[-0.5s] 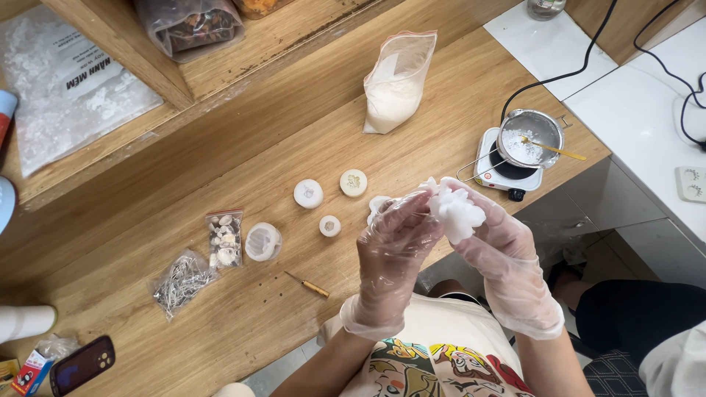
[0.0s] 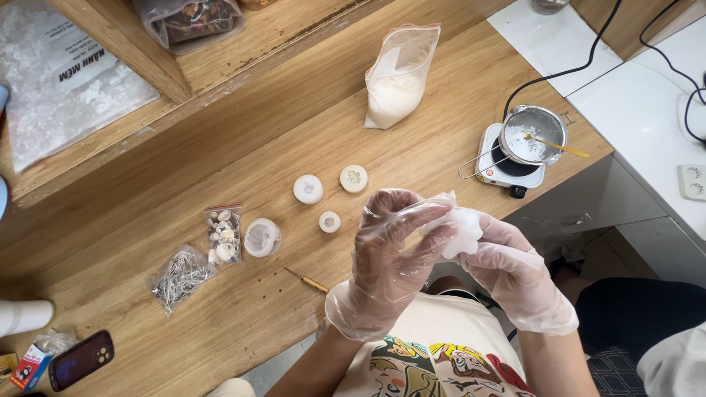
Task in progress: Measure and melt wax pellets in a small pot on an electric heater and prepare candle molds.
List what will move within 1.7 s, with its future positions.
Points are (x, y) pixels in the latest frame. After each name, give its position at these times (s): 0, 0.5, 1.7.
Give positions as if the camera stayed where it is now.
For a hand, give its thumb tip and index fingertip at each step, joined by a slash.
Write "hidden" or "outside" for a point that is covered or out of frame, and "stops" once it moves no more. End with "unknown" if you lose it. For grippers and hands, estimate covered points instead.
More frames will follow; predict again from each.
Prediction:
white flower-shaped wax candle: (462, 233) (471, 230) (614, 199)
left hand: (456, 232)/(447, 202) (461, 228)/(459, 201) (599, 169)/(609, 184)
right hand: (477, 250)/(448, 215) (499, 236)/(449, 226) (656, 201)/(597, 202)

